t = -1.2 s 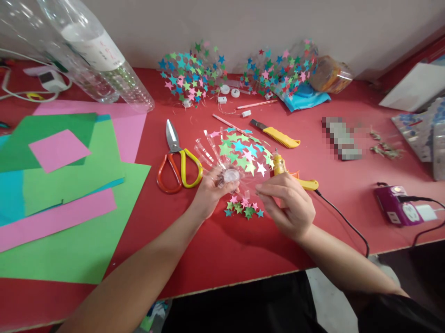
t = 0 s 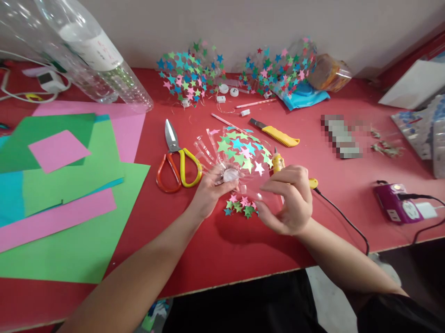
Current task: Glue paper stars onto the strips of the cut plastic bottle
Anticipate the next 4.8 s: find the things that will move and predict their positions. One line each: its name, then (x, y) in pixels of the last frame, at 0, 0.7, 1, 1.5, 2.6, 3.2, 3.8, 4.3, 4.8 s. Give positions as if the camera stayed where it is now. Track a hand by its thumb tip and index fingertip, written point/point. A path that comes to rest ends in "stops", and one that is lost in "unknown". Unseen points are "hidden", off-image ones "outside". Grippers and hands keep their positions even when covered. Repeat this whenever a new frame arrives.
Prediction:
cut plastic bottle with paper stars: (234, 163) (241, 169) (244, 175) (234, 160) (233, 161) (236, 164) (231, 161) stops
right hand: (260, 198)/(262, 192) (264, 187)/(264, 194) (268, 187)/(268, 193) (262, 189)/(265, 188) (250, 199)/(247, 200) (252, 202)/(245, 194) (257, 207)/(246, 204) (254, 211)/(242, 208) (254, 210)/(240, 210)

